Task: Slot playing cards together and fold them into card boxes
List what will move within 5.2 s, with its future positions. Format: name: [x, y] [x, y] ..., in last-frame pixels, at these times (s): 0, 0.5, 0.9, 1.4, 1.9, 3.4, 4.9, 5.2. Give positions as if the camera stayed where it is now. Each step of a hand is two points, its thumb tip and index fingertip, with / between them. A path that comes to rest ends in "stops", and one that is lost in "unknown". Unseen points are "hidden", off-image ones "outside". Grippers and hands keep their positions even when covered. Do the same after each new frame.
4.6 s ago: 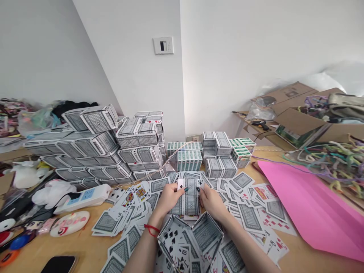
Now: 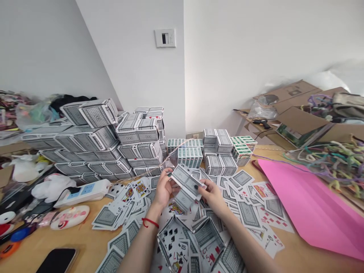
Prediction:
interlocked playing card assembly: [185, 187] [191, 184] [183, 173] [184, 173] [180, 172] [175, 180] [178, 180] [178, 181]
black-suit playing card: hidden hidden hidden [201, 186] [203, 176] [201, 180] [198, 174] [197, 175]
left hand: [172, 176]/[173, 171] [180, 184]/[178, 178] [174, 177]/[172, 172] [175, 178]/[172, 170] [172, 177]/[169, 171] [165, 179]/[160, 175] [168, 178]/[164, 175] [170, 178]/[165, 176]
right hand: [197, 187]/[197, 187] [211, 178]/[205, 178] [193, 195]/[193, 186] [199, 189]/[196, 184] [209, 180]/[207, 180] [215, 180]/[215, 187] [214, 181]/[210, 183] [208, 183]/[204, 186]

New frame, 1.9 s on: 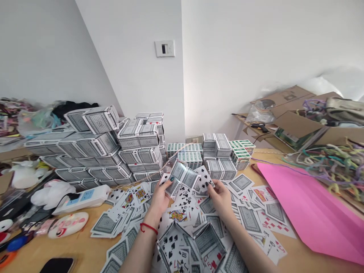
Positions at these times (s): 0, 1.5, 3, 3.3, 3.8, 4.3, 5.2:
interlocked playing card assembly: [180, 177] [175, 185] [179, 185] [178, 186] [182, 185] [187, 176] [183, 178]
black-suit playing card: [203, 180] [201, 184] [198, 179] [198, 180] [195, 189] [197, 188] [191, 187]
left hand: [172, 182]/[169, 176] [166, 184]/[161, 180] [168, 183]/[164, 180] [170, 183]/[165, 181] [171, 182]/[169, 176] [187, 190]/[189, 185] [185, 188]/[184, 188]
right hand: [209, 185]/[207, 184] [215, 184]/[215, 191] [214, 186]/[210, 188] [208, 188]/[204, 191] [199, 190]/[202, 196] [204, 186]/[202, 189] [201, 189]/[203, 197]

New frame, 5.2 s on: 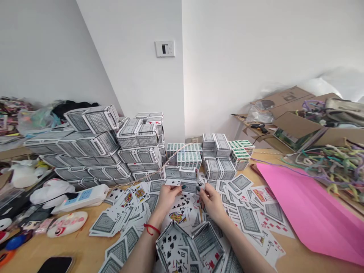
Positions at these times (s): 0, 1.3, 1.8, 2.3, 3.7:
left hand: [185, 187]/[183, 188] [184, 187]/[183, 184] [187, 190]/[187, 191] [184, 186]/[184, 187] [191, 195]/[188, 199]

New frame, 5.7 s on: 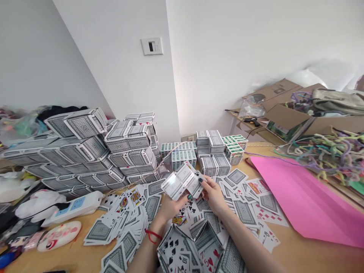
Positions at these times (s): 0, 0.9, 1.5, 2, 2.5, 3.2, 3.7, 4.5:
interlocked playing card assembly: [181, 182] [189, 181] [179, 199] [167, 193] [170, 189] [168, 187] [172, 190] [177, 197]
spade playing card: hidden hidden hidden [194, 182] [192, 184] [193, 182] [188, 191] [190, 195]
right hand: [201, 180]/[197, 178] [203, 180]/[204, 184] [196, 185]/[193, 185] [195, 190]/[194, 180] [193, 190]/[193, 183] [200, 183]/[197, 186] [193, 189]/[191, 195] [194, 188]/[194, 196]

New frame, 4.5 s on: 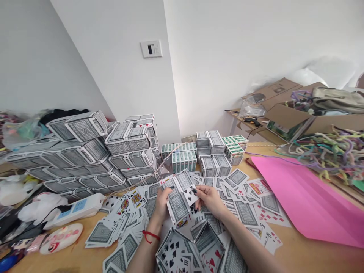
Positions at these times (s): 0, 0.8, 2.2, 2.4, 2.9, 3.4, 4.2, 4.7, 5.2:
interlocked playing card assembly: [178, 199] [180, 203] [181, 202] [182, 203] [182, 202] [182, 203] [185, 206] [187, 204] [188, 204]
left hand: [172, 192]/[175, 195] [175, 189]/[177, 180] [177, 189]/[178, 181] [177, 190]/[179, 182] [176, 190]/[178, 182] [178, 189]/[180, 182] [181, 191]/[183, 182] stops
right hand: [194, 189]/[195, 197] [193, 193]/[196, 202] [193, 193]/[196, 198] [193, 193]/[196, 199] [195, 191]/[195, 197] [195, 198]/[194, 199] [192, 195]/[195, 200] [196, 186]/[197, 201] [192, 190]/[197, 195]

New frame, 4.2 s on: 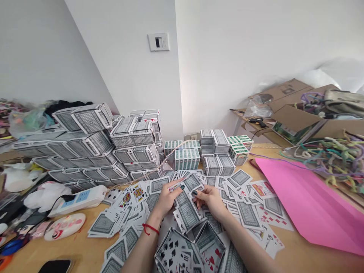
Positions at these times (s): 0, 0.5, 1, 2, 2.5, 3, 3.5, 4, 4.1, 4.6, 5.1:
interlocked playing card assembly: [187, 202] [189, 201] [190, 201] [189, 188] [189, 188] [189, 189] [189, 188] [191, 177] stops
left hand: [183, 187]/[186, 179] [184, 188]/[187, 178] [186, 188]/[188, 178] [183, 184]/[185, 177] [182, 184]/[183, 176] [183, 186]/[184, 178] [178, 180]/[182, 175] [181, 184]/[179, 175] [181, 185]/[179, 175] [185, 188]/[179, 172] [185, 189]/[181, 174]
right hand: [194, 192]/[197, 197] [199, 183]/[199, 198] [195, 187]/[200, 193] [198, 188]/[198, 175] [200, 184]/[198, 182] [199, 184]/[196, 182] [199, 182]/[199, 181] [197, 188]/[212, 168] [195, 191]/[212, 168] [201, 187]/[205, 175] [199, 189]/[202, 174]

